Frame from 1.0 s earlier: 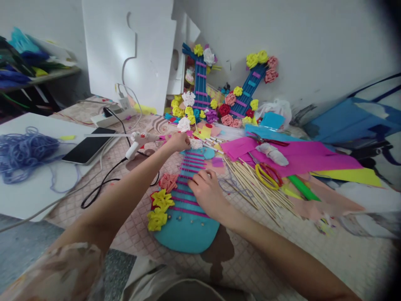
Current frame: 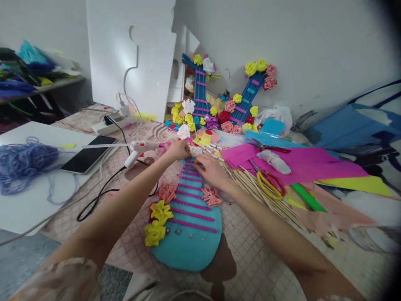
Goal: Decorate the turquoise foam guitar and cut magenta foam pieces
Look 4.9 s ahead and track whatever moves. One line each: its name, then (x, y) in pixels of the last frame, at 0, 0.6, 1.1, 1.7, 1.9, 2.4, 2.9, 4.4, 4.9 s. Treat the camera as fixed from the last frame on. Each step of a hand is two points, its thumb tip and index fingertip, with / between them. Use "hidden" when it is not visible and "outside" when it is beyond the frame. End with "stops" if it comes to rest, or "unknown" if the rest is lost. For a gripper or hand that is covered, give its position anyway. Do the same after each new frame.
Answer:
right hand: (194, 166)/(194, 168) (193, 172)/(191, 175) (201, 166)/(198, 159) (195, 168)/(191, 168) stops

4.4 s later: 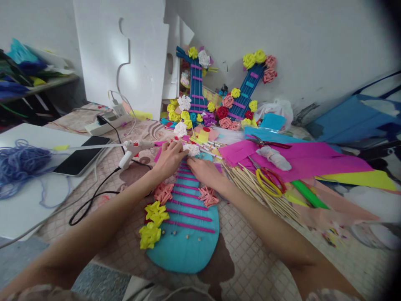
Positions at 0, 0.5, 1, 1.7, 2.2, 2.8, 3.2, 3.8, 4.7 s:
left hand: (185, 157)/(189, 154) (184, 158)/(188, 155) (184, 158)/(188, 156) (182, 159)/(187, 154) (175, 158)/(176, 150) (170, 174)/(173, 166) (176, 202)/(179, 182) (199, 259)/(206, 229) (211, 273)/(221, 261)
right hand: (190, 166)/(188, 167) (190, 167)/(188, 167) (190, 170)/(191, 171) (190, 175)/(188, 176) (190, 178)/(189, 179) (189, 203)/(186, 202) (187, 208)/(191, 194) (206, 265)/(211, 271) (221, 256)/(216, 264)

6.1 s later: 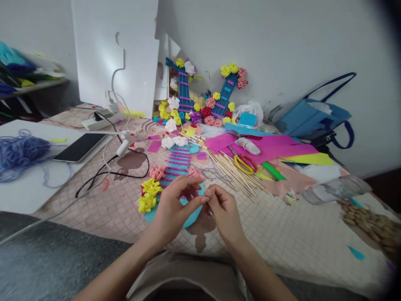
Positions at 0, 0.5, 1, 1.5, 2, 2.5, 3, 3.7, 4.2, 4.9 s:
left hand: (206, 198)/(203, 185) (190, 184)/(189, 201) (205, 200)/(203, 208) (201, 192)/(200, 199) (206, 193)/(209, 206) (204, 194)/(204, 206) (208, 198)/(206, 205) (222, 196)/(222, 205) (222, 181)/(218, 192) (224, 193)/(223, 198)
right hand: (205, 190)/(207, 206) (204, 198)/(206, 215) (201, 201)/(203, 215) (205, 197)/(205, 213) (212, 198)/(207, 197) (214, 192)/(211, 202) (213, 196)/(211, 205) (233, 181)/(227, 183) (224, 191)/(218, 187) (219, 189)/(216, 184)

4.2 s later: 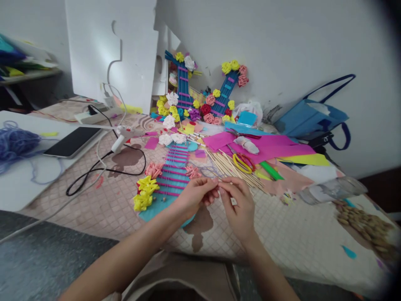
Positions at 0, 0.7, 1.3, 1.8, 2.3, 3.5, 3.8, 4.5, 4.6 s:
left hand: (221, 180)/(216, 191) (222, 192)/(221, 197) (215, 186)/(213, 199) (216, 195)/(217, 197) (216, 198)/(216, 200) (208, 191)/(206, 193) (203, 186)/(202, 192) stops
right hand: (223, 190)/(217, 185) (217, 188)/(215, 183) (215, 193)/(214, 182) (215, 191)/(211, 183) (211, 194)/(207, 188) (201, 188)/(198, 182) stops

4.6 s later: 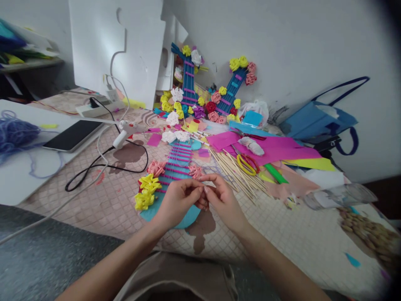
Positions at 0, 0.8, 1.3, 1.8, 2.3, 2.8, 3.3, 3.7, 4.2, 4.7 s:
left hand: (208, 189)/(207, 193) (208, 191)/(209, 193) (202, 187)/(202, 197) (203, 183)/(202, 185) (202, 189)/(207, 192) (203, 184)/(203, 186) (191, 153)/(195, 158) (183, 138)/(189, 140) (167, 135)/(165, 141) (143, 147)/(143, 149)
right hand: (203, 188)/(202, 182) (205, 189)/(202, 183) (202, 190)/(202, 180) (210, 182)/(209, 175) (212, 186)/(208, 177) (214, 176)/(204, 172) (193, 156)/(190, 157) (191, 130)/(192, 138) (170, 119)/(174, 126) (169, 109)/(165, 107)

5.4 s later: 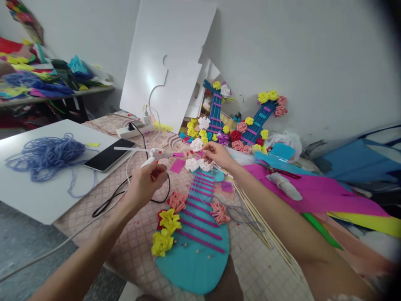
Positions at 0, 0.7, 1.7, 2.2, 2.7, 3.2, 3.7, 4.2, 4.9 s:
white hot glue gun: (153, 156) (153, 156) (153, 156) (153, 156) (153, 156) (153, 156) (152, 153) (148, 150) (153, 288)
short strand of purple yarn: (243, 215) (243, 215) (240, 218) (244, 223) (248, 228) (250, 237) stops
left hand: (165, 174)/(164, 173) (196, 174)/(188, 184) (163, 187)/(162, 186) (161, 186)/(161, 184) (203, 232)/(205, 233) (150, 170)/(145, 156) (158, 162)/(152, 160) (156, 162)/(145, 158) (140, 298)/(145, 279)
right hand: (201, 151)/(204, 153) (204, 166)/(201, 164) (226, 200)/(222, 199) (223, 222)/(220, 226) (217, 244)/(214, 230) (217, 254)/(211, 258) (206, 265)/(199, 261) (202, 265)/(195, 263) (212, 254)/(210, 257)

